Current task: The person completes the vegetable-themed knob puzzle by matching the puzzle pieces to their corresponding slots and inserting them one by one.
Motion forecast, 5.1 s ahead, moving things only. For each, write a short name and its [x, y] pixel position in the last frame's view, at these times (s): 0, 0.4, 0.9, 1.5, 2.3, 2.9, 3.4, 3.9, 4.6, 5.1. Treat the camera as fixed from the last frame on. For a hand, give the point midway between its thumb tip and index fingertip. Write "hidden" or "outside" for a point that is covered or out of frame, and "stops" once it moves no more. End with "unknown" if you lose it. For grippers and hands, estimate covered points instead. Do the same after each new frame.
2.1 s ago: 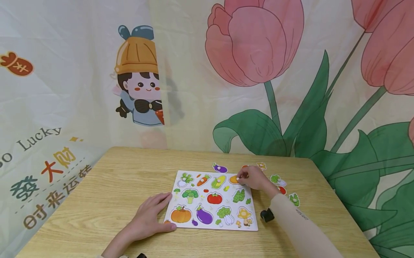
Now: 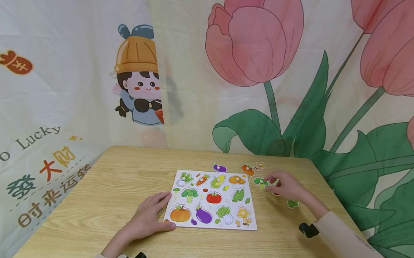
green broccoli puzzle piece: [261, 183] [261, 183] [261, 183] [260, 182] [257, 181] [236, 186] [212, 192] [195, 196] [189, 195] [188, 194]
right hand: [253, 183] [258, 182] [253, 180] [250, 180] [246, 180] [225, 185] [203, 191] [187, 194] [180, 192] [179, 192]

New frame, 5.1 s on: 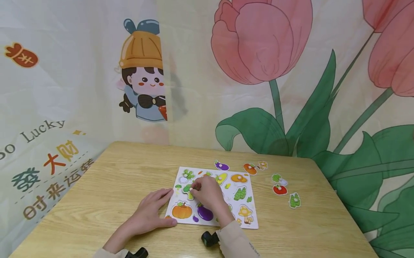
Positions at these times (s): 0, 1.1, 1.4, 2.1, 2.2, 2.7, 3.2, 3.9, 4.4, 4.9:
red tomato puzzle piece: [280, 190] [280, 190] [280, 190] [280, 190] [280, 190] [280, 190] [280, 190] [279, 190] [278, 191] [268, 190]
right hand: [181, 188] [181, 189] [181, 190] [190, 181] [194, 180] [233, 179] [264, 183] [266, 187] [265, 188] [256, 188]

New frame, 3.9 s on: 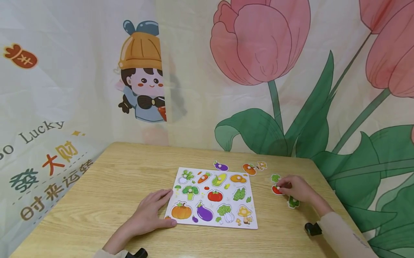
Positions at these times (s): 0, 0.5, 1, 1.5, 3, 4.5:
red tomato puzzle piece: [278, 190] [277, 190] [267, 190] [251, 194] [215, 195] [214, 195]
right hand: [265, 187] [265, 188] [255, 188] [240, 191] [203, 193] [203, 193]

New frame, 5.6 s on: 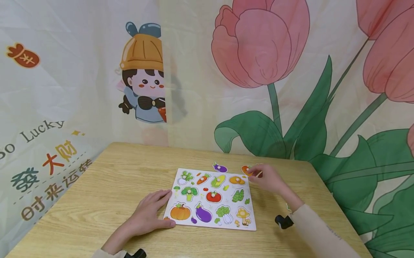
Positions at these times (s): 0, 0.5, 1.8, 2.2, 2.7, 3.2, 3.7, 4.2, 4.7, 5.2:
green pea pod puzzle piece: [292, 203] [292, 203] [291, 203] [291, 202] [281, 201] [264, 198] [251, 196] [242, 196] [238, 196] [238, 196]
right hand: [237, 175] [253, 174] [279, 201] [278, 201] [269, 199] [253, 196] [240, 195] [232, 193] [229, 193] [227, 193]

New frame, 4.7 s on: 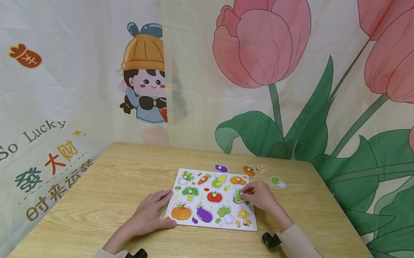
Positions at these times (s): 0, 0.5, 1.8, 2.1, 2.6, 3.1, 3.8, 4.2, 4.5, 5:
right hand: [230, 193] [228, 193] [227, 193] [227, 193] [227, 193] [237, 177] [239, 168] stops

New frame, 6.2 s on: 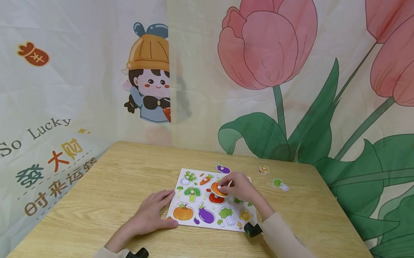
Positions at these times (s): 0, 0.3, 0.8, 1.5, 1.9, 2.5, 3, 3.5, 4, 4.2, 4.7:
orange pumpkin puzzle piece: [219, 189] [209, 197] [195, 204] [187, 211] [185, 211] stops
right hand: [208, 187] [198, 195] [184, 201] [177, 206] [174, 206] [171, 208] [172, 209] [174, 206] [188, 190] [196, 184] [212, 170]

